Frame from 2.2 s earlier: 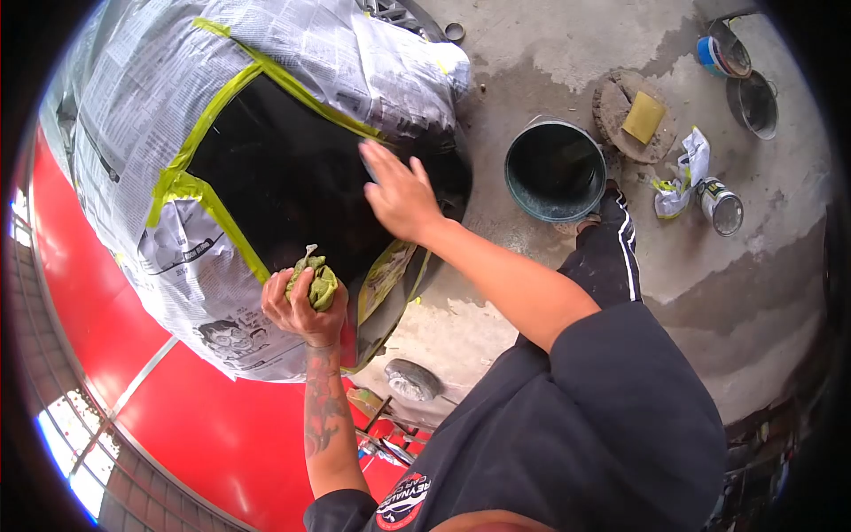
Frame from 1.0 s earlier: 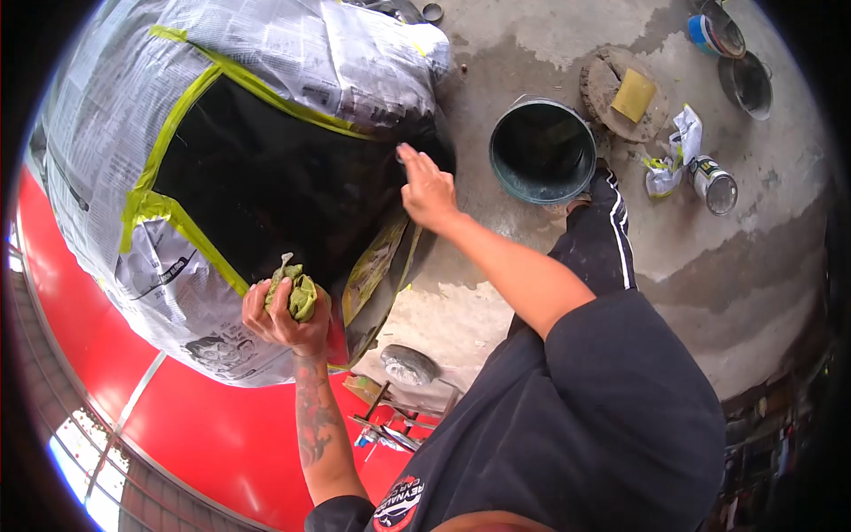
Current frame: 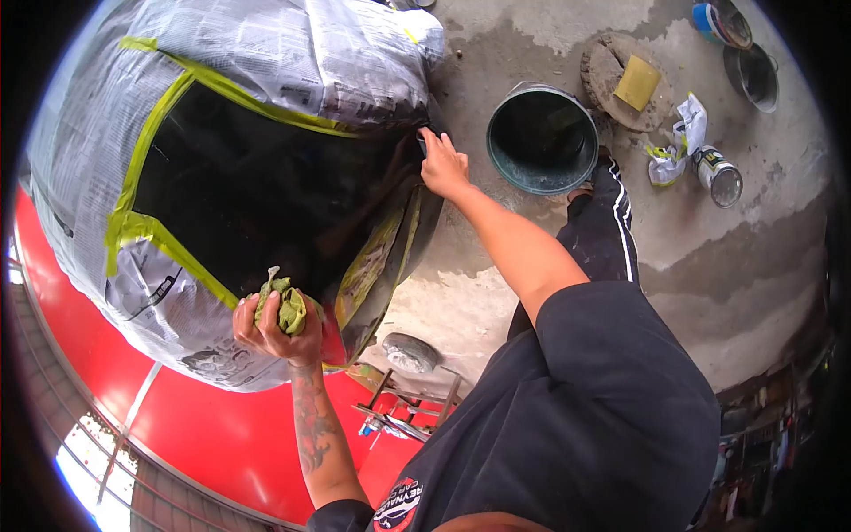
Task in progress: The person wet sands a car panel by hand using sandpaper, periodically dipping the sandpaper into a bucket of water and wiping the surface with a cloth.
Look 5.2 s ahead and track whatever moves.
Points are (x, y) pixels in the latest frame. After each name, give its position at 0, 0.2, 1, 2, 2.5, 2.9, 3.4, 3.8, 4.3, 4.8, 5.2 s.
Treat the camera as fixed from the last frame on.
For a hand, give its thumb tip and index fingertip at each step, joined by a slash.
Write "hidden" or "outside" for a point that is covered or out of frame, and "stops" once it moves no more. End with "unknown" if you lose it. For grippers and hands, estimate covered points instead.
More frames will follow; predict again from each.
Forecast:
small folded sandpaper pad: (424, 144) (419, 138) (353, 214) (250, 162) (218, 147) (195, 113) (204, 107) (193, 94) (221, 120) (301, 152) (336, 170)
right hand: (429, 161)/(424, 130) (417, 164)/(415, 131) (354, 268)/(332, 214) (267, 242)/(243, 177) (218, 215)/(205, 153) (179, 172)/(181, 111) (191, 156)/(201, 98) (191, 143)/(196, 90) (218, 161)/(223, 106) (299, 187)/(297, 136) (355, 204)/(338, 152)

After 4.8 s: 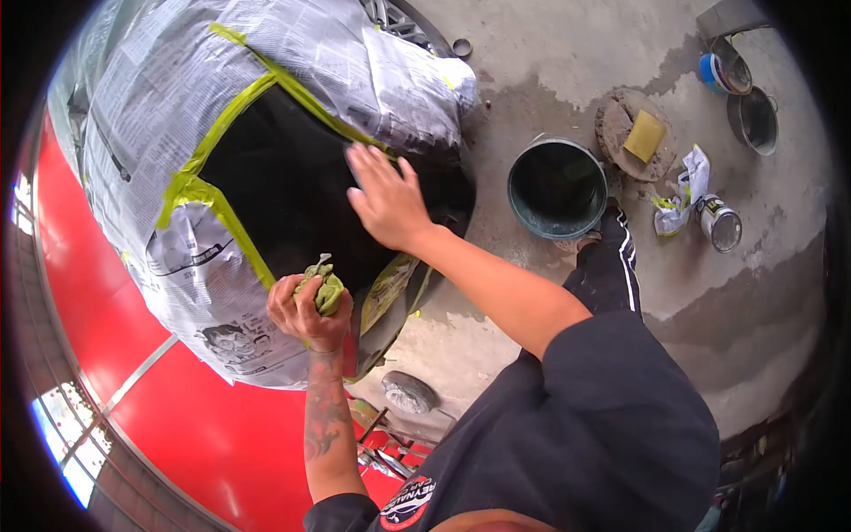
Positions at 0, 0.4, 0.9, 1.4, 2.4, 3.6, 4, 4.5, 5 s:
small folded sandpaper pad: (359, 164) (383, 186) (432, 180) (435, 183) (407, 181) (429, 210) (428, 193) (408, 219) (391, 201)
right hand: (353, 193)/(357, 150) (395, 218)/(387, 171) (431, 212)/(430, 173) (435, 209)/(438, 175) (422, 222)/(407, 175) (428, 251)/(418, 204) (433, 235)/(421, 188) (414, 252)/(396, 207) (403, 245)/(381, 201)

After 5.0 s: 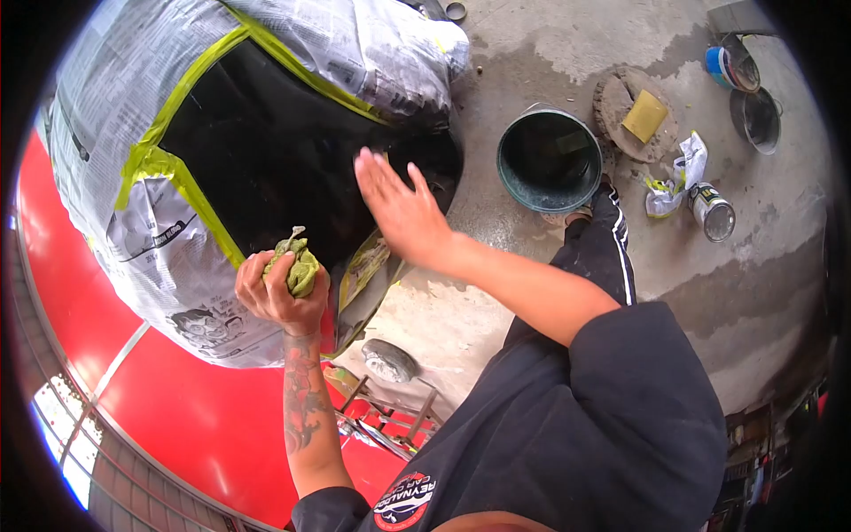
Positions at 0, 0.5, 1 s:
small folded sandpaper pad: (374, 166) (362, 157) (390, 184)
right hand: (386, 215)/(362, 167) (370, 206)/(346, 149) (397, 231)/(384, 174)

